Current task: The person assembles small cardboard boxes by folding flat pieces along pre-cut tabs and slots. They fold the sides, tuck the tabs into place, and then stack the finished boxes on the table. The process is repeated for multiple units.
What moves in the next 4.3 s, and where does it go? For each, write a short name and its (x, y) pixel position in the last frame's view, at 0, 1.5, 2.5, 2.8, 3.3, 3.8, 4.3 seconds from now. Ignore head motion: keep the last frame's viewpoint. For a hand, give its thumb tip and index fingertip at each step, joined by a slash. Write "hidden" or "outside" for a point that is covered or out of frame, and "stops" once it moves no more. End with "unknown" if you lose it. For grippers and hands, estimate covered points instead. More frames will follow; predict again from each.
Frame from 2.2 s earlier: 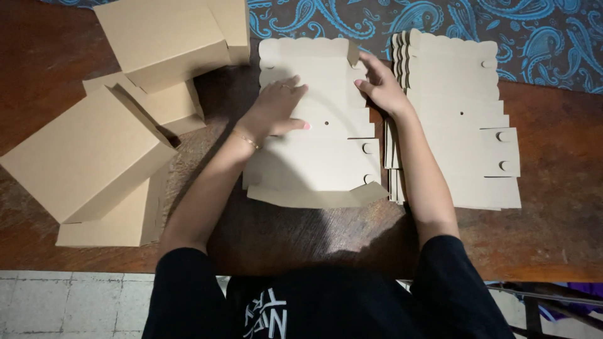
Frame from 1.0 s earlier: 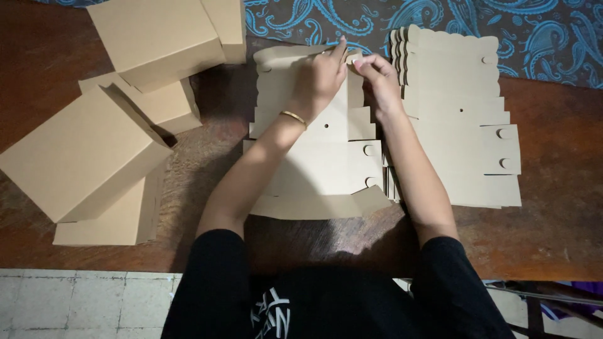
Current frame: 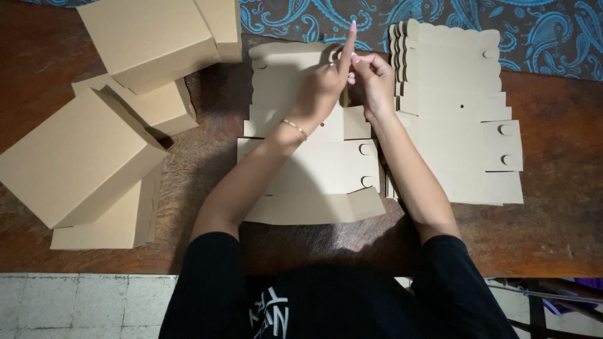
foldable cardboard box with scalloped lid: (311, 134) (329, 139) (325, 159) (323, 161) (320, 164) (318, 170) (318, 170)
left hand: (351, 61)/(354, 32) (315, 67)/(303, 66) (327, 74)/(308, 86) (322, 74)/(301, 82) (320, 82)/(303, 87) (328, 91)/(307, 95) (334, 90)/(313, 101)
right hand: (354, 57)/(356, 65) (336, 53)/(328, 26) (341, 71)/(333, 45) (335, 71)/(356, 65) (334, 75)/(331, 88) (341, 88)/(333, 102) (348, 89)/(331, 103)

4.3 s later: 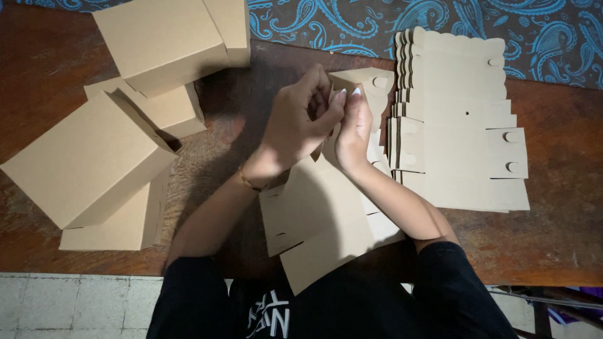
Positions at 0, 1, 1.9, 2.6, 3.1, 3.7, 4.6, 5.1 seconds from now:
foldable cardboard box with scalloped lid: (327, 175) (325, 176) (328, 172) (318, 146) (314, 146) (289, 93) (282, 91) (282, 93)
left hand: (345, 97)/(324, 106) (337, 94)/(313, 95) (281, 92)/(274, 99) (304, 84)/(281, 58) (319, 128)/(319, 108) (326, 75)/(321, 83) (318, 74)/(307, 54) (306, 63)/(298, 46)
right hand: (358, 96)/(340, 108) (328, 87)/(328, 94) (379, 56)/(373, 51) (364, 84)/(371, 98) (353, 116)/(357, 116) (333, 98)/(342, 97) (334, 95)/(356, 87) (340, 99)/(350, 112)

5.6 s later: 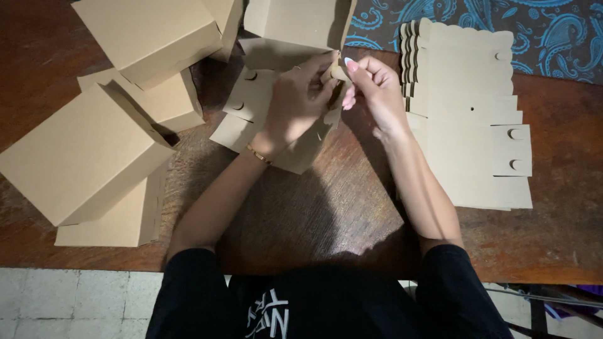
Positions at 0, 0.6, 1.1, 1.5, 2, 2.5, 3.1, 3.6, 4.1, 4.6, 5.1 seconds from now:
foldable cardboard box with scalloped lid: (285, 75) (286, 74) (289, 66) (291, 64) (289, 65) (293, 71) (301, 90) (332, 82) (338, 71) (353, 73) (366, 89)
left hand: (334, 79)/(336, 54) (335, 79)/(331, 70) (335, 81)/(334, 70) (337, 81)/(339, 69) (335, 79)/(339, 60) (351, 92)/(351, 68) (361, 130)/(358, 80) (319, 65)/(306, 22) (286, 64)/(273, 18) (310, 66)/(318, 40) (332, 90)/(327, 67)
right hand: (347, 62)/(356, 82) (348, 62)/(358, 84) (352, 65)/(364, 85) (353, 65)/(366, 85) (359, 61)/(360, 73) (354, 64)/(356, 65) (347, 69)/(361, 60) (379, 63)/(378, 63) (388, 48)/(401, 37) (410, 30)/(373, 78) (383, 57)/(399, 76)

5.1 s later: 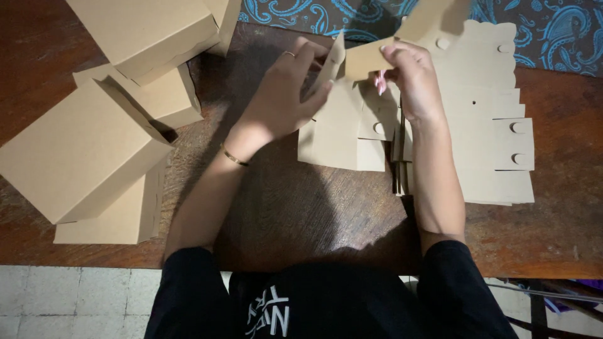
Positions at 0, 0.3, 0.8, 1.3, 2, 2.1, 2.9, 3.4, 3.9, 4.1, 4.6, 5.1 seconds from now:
foldable cardboard box with scalloped lid: (366, 83) (361, 87) (360, 90) (359, 91) (365, 92) (361, 92) (340, 95) (319, 76) (312, 72) (310, 66) (304, 54) (290, 51)
left hand: (331, 85)/(326, 61) (334, 66)/(316, 76) (337, 67)/(320, 88) (341, 69)/(317, 89) (334, 67)/(326, 89) (334, 68)/(321, 88) (308, 77)/(286, 96) (288, 47)/(270, 62) (368, 165)/(349, 132) (349, 138)/(344, 128) (339, 85)/(330, 106) (333, 77)/(320, 87)
right hand: (383, 50)/(399, 70) (355, 63)/(362, 86) (355, 63)/(338, 102) (352, 67)/(336, 91) (351, 68)/(326, 65) (346, 73)/(330, 64) (320, 90)/(314, 91) (379, 48)/(384, 57) (353, 86)/(353, 97) (353, 80)/(347, 87) (351, 69)/(352, 77) (346, 83)/(345, 94)

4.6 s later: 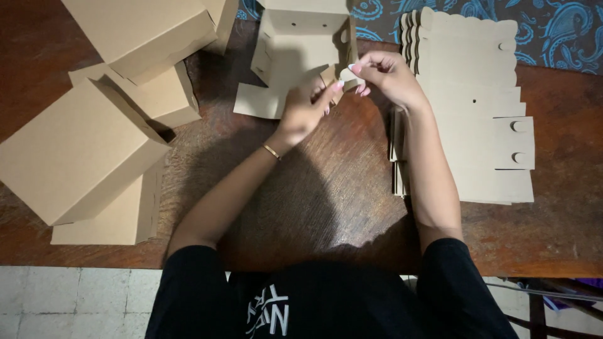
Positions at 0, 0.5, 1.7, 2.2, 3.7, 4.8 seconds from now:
foldable cardboard box with scalloped lid: (303, 53) (290, 50) (288, 51) (289, 52) (329, 55) (333, 48)
left hand: (339, 84)/(330, 105) (333, 76)/(320, 86) (322, 89)/(316, 84) (326, 90)/(324, 85) (307, 85)/(301, 99) (304, 64)/(297, 79)
right hand: (351, 68)/(352, 76) (346, 82)/(345, 93) (336, 81)/(341, 89) (339, 88)/(343, 93) (337, 67)/(340, 60) (318, 86)/(325, 96)

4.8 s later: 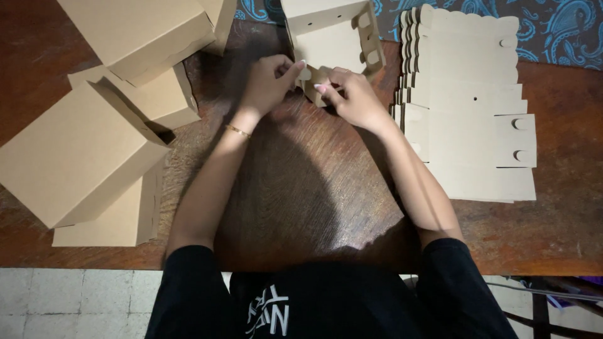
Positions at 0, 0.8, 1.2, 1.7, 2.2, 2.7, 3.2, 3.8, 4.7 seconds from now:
foldable cardboard box with scalloped lid: (332, 47) (347, 43) (349, 46) (375, 73) (362, 91) (353, 70) (332, 71) (330, 70) (329, 65)
left hand: (303, 64)/(296, 78) (320, 79)/(310, 87) (334, 95)/(317, 92) (323, 103)/(312, 79) (293, 89)/(298, 75) (291, 89)/(274, 104) (293, 103)/(270, 107) (289, 44)/(289, 40) (284, 49)/(287, 23)
right hand: (317, 86)/(324, 96) (327, 74)/(328, 82) (331, 66)/(331, 88) (340, 92)/(339, 98) (328, 105)/(335, 101) (322, 125)/(316, 111) (418, 26)/(424, 54) (384, 43)/(373, 40) (380, 51)/(379, 55)

